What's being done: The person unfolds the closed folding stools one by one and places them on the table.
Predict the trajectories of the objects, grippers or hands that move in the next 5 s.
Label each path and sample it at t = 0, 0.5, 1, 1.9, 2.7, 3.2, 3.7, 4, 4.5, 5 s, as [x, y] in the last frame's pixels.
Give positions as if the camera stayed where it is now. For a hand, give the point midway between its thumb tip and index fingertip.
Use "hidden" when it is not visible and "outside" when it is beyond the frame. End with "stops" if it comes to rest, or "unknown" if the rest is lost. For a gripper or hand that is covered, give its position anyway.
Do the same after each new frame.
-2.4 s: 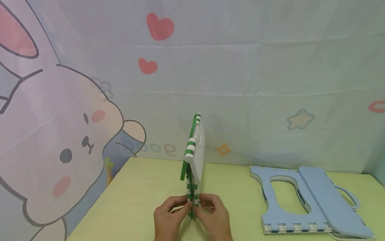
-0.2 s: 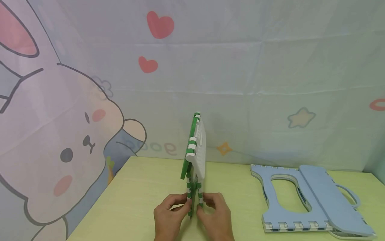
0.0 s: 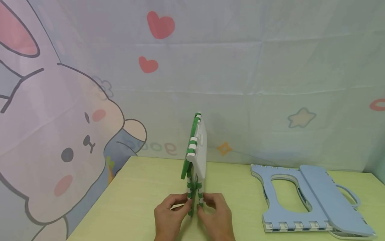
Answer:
left hand: [190, 193] [190, 196] [190, 196] [186, 197] [184, 196] [183, 195] [181, 195] stops
right hand: [198, 196] [198, 197] [199, 199] [206, 198] [211, 199] [215, 198] [216, 199] [216, 200] stops

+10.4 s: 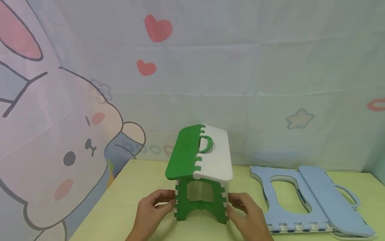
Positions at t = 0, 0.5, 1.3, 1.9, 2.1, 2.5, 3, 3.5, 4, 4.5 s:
green and white folding stool: [199, 173] [199, 173] [200, 173] [200, 173] [200, 173] [195, 173] [189, 172] [183, 171] [177, 170] [171, 170]
left hand: [175, 191] [166, 166] [170, 162] [171, 162] [171, 162] [167, 162] [161, 161] [154, 160] [149, 159] [143, 159]
right hand: [223, 195] [228, 166] [225, 164] [225, 164] [225, 164] [220, 164] [214, 163] [206, 163] [200, 162] [193, 161]

